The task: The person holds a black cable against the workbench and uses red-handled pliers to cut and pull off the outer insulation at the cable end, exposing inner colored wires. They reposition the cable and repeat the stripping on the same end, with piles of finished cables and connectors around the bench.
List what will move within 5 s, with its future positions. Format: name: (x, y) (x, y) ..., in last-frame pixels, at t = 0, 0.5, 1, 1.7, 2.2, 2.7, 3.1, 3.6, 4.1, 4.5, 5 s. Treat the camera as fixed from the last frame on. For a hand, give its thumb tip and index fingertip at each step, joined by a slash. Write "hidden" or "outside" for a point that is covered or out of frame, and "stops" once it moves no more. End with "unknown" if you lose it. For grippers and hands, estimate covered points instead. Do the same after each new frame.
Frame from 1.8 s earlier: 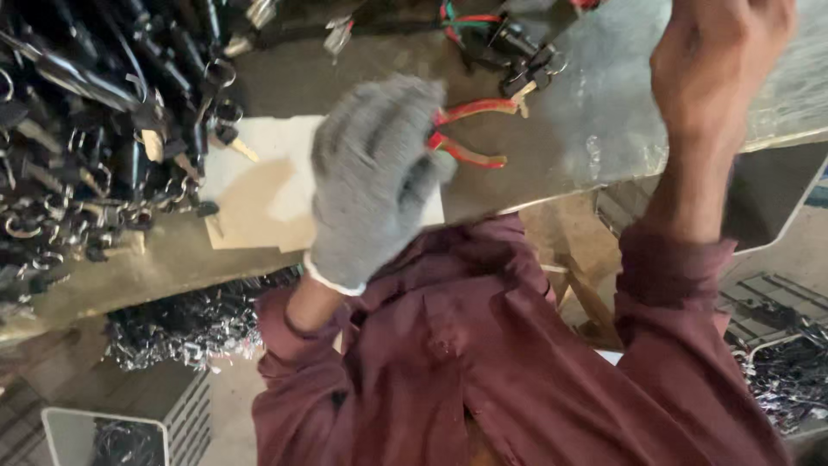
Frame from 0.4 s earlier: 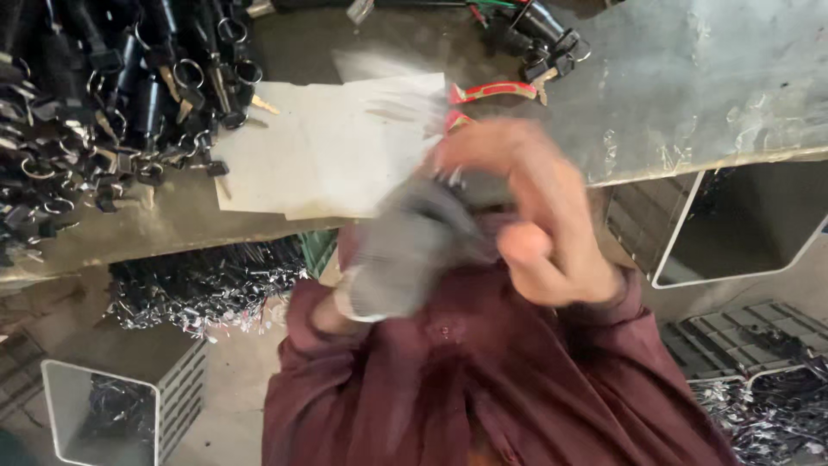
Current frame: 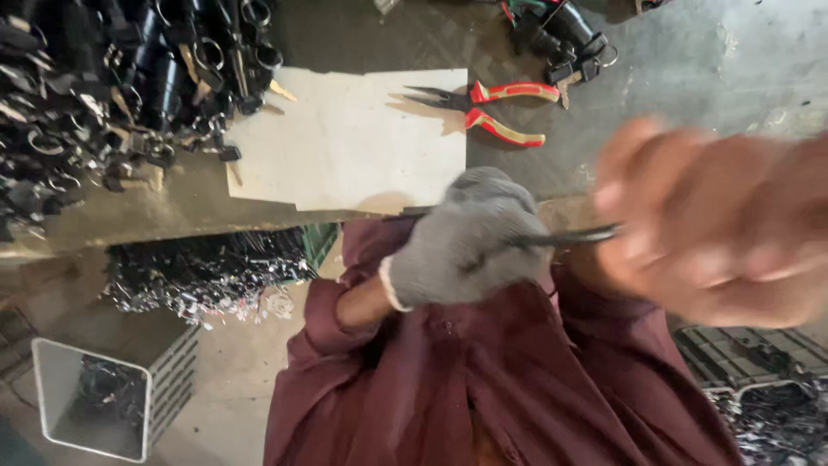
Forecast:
red-handled needle-nose pliers: (476, 106) (476, 106) (476, 106) (476, 106) (476, 106) (476, 106) (475, 109) (498, 161) (492, 162) (498, 187) (483, 198)
black key switch with cable: (543, 238) (367, 162) (377, 205) (376, 158) (394, 136) (429, 125) (382, 100) (491, 151) (495, 150) (501, 144) (504, 145)
left hand: (530, 269)/(532, 247) (451, 176)/(441, 149) (467, 193)/(449, 174) (471, 182)/(449, 152) (484, 211)/(486, 156) (473, 202)/(470, 186) (400, 159)/(399, 122) (469, 233)/(443, 152) (461, 223)/(433, 134) (452, 201)/(434, 156) (443, 196)/(434, 142)
right hand: (774, 230)/(726, 222) (469, 186)/(485, 151) (481, 183)/(482, 144) (469, 184)/(469, 151) (478, 190)/(457, 176) (475, 209)/(449, 164) (449, 159)/(493, 96) (478, 168)/(479, 135) (456, 162)/(491, 144) (476, 177)/(496, 156) (472, 192)/(477, 170)

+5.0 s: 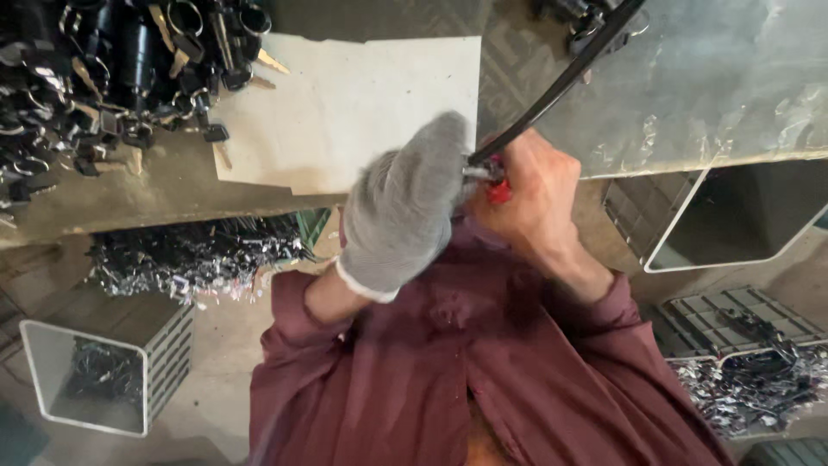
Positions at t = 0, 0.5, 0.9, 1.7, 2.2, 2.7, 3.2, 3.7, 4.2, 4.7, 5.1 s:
red-handled needle-nose pliers: (495, 179) (491, 144) (488, 114) (493, 95) stops
black key switch with cable: (524, 123) (557, 165) (299, 132) hidden hidden hidden hidden hidden hidden hidden hidden
black key switch with cable: (614, 4) (614, 4) (614, 4) (465, 45) (617, 130) (409, 105) (587, 239) (364, 152) (367, 190) (362, 160) (391, 115)
left hand: (454, 177)/(448, 119) (473, 241)/(494, 156) (340, 149)/(292, 78) (523, 195)/(528, 144) (456, 213)/(462, 159) (482, 187)/(498, 154) (541, 268)/(553, 241) (462, 148)/(450, 119) (446, 184)/(444, 161) (473, 180)/(460, 151) (478, 187)/(476, 145)
right hand: (482, 172)/(490, 149) (440, 176)/(490, 156) (452, 138)/(497, 81) (589, 114)/(549, 58) (563, 228)/(518, 214) (499, 208)/(517, 185) outside/(809, 248) (477, 169)/(485, 112) (473, 175)/(481, 131) (466, 187)/(471, 139) (478, 182)/(459, 163)

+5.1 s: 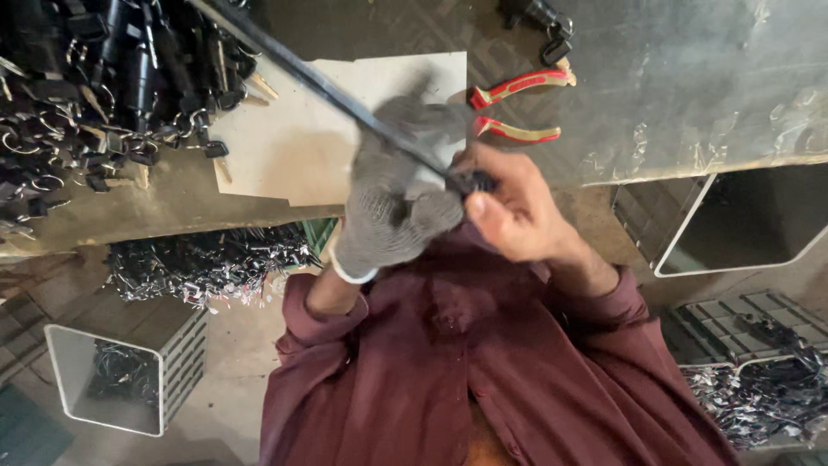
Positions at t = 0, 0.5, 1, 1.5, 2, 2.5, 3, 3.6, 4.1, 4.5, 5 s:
red-handled needle-nose pliers: (481, 111) (481, 111) (481, 111) (549, 147) (494, 161) (497, 170) (485, 179) (468, 146) (491, 107) stops
black key switch with cable: (382, 129) (373, 209) (385, 92) (511, 125) (513, 146) (503, 135) (506, 126) (465, 114) hidden hidden hidden
black key switch with cable: (536, 13) (536, 13) (536, 13) (536, 13) (536, 13) (536, 13) (536, 13) (536, 13) (506, 58) (487, 87) (413, 359)
left hand: (465, 201)/(462, 160) (481, 246)/(491, 214) (404, 139)/(415, 90) (439, 195)/(457, 168) (446, 226)/(436, 151) (458, 191)/(428, 134) (443, 186)/(430, 128) (430, 175)/(401, 94) (346, 85)/outside (467, 192)/(480, 176) (389, 169)/(395, 147)
right hand: (469, 193)/(451, 175) (498, 239)/(451, 195) (437, 207)/(474, 118) (485, 157)/(497, 124) (457, 157)/(489, 138) (473, 158)/(499, 143) (463, 180)/(484, 155) (437, 157)/(473, 123) unknown

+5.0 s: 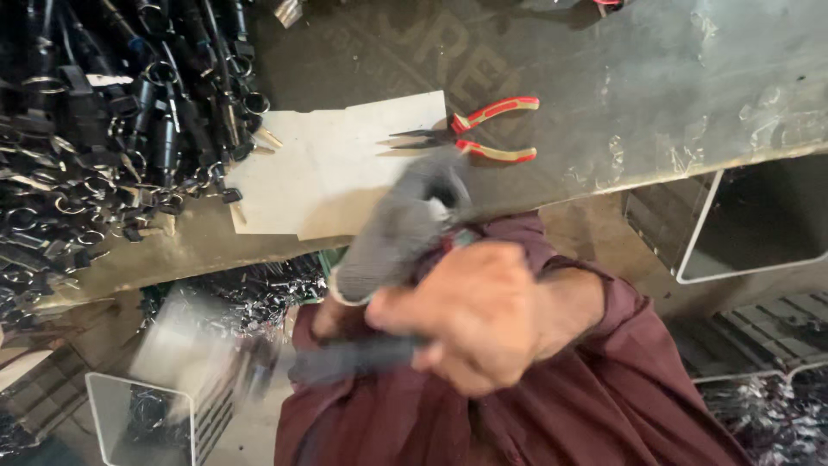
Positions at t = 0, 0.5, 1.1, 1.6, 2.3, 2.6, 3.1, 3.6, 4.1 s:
red-handled needle-nose pliers: (461, 135) (461, 135) (461, 135) (461, 135) (461, 135) (461, 135) (461, 135) (461, 135) (509, 174)
black key switch with cable: (375, 353) (441, 274) (548, 220) (366, 218) (352, 189) (400, 135) (374, 235) (357, 151) (446, 160)
left hand: (377, 198)/(382, 179) (471, 266)/(461, 223) (479, 267)/(503, 251) (441, 205)/(428, 181) (450, 208)/(437, 178) (455, 202)/(441, 165) (460, 272)/(464, 237) (395, 187)/(404, 149) (438, 217)/(449, 191)
right hand: (388, 337)/(368, 302) (459, 276)/(453, 222) outside/(772, 67) (465, 207)/(456, 159) (459, 200)/(455, 166) (462, 194)/(456, 196) (478, 257)/(438, 220) (433, 231)/(457, 142) (491, 186)/(488, 163)

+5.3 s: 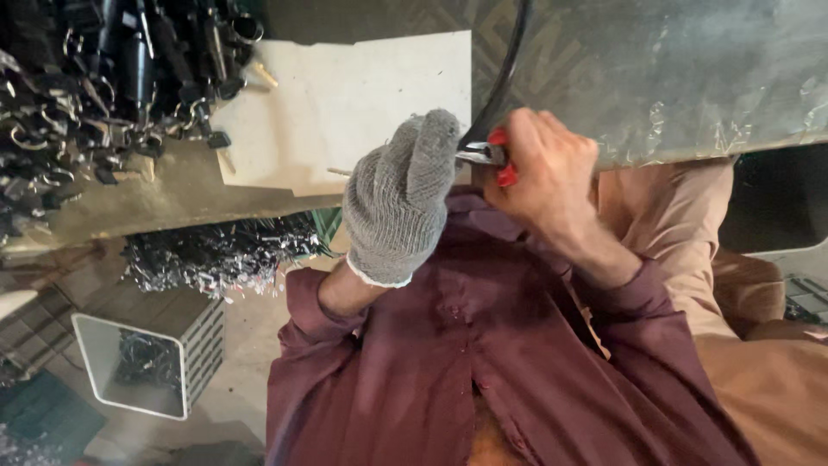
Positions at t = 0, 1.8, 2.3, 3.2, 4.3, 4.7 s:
red-handled needle-nose pliers: (497, 155) (509, 61) stops
black key switch with cable: hidden hidden (619, 70) (515, 224) (398, 150) (376, 153)
left hand: (441, 161)/(433, 121) (436, 150)/(408, 85) (476, 179)/(481, 148) (485, 197)/(529, 186) (458, 167)/(453, 127) (482, 158)/(466, 136)
right hand: (494, 157)/(510, 140) outside (683, 71)/(617, 79) (634, 257)/(531, 212) (479, 140)/(515, 81) (496, 143)/(485, 109)

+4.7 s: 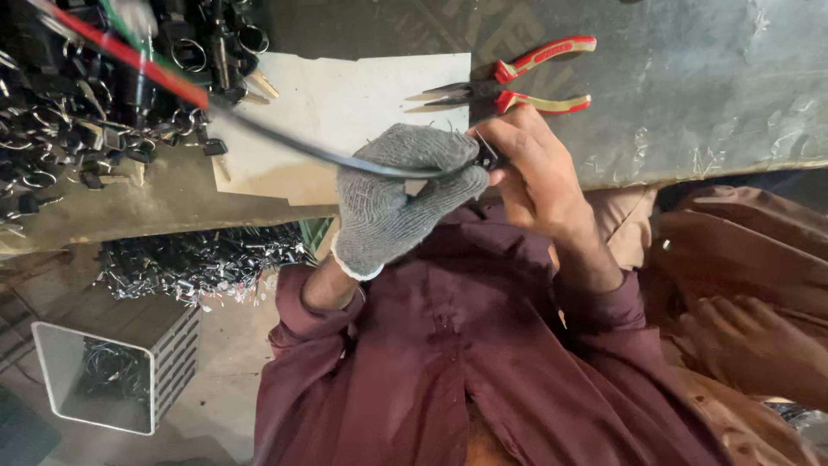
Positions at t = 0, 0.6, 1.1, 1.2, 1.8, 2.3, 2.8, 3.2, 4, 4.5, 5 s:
red-handled needle-nose pliers: (505, 87) (505, 87) (505, 87) (505, 87) (505, 87) (537, 88) (510, 159) (504, 155) (502, 172) stops
black key switch with cable: (375, 167) (478, 93) (437, 103) (415, 114) (464, 92) (481, 113) (530, 146) (507, 122) (509, 123) (552, 175) (526, 137)
left hand: (479, 176)/(465, 155) (475, 192)/(455, 119) (483, 172)/(496, 127) (473, 175)/(482, 130) (476, 183)/(483, 122) (447, 174)/(455, 152) (425, 187)/(461, 165) (471, 197)/(444, 123) (474, 183)/(456, 114) (483, 241)/(494, 169) (476, 198)/(467, 117)
right hand: (491, 161)/(481, 128) (507, 153)/(486, 129) (484, 166)/(464, 148) (476, 174)/(463, 162) (482, 166)/(491, 118) (500, 125)/(551, 70) (459, 149)/(516, 138) (493, 155)/(499, 128) (496, 163)/(510, 154) (441, 166)/(494, 154) (476, 156)/(505, 146)

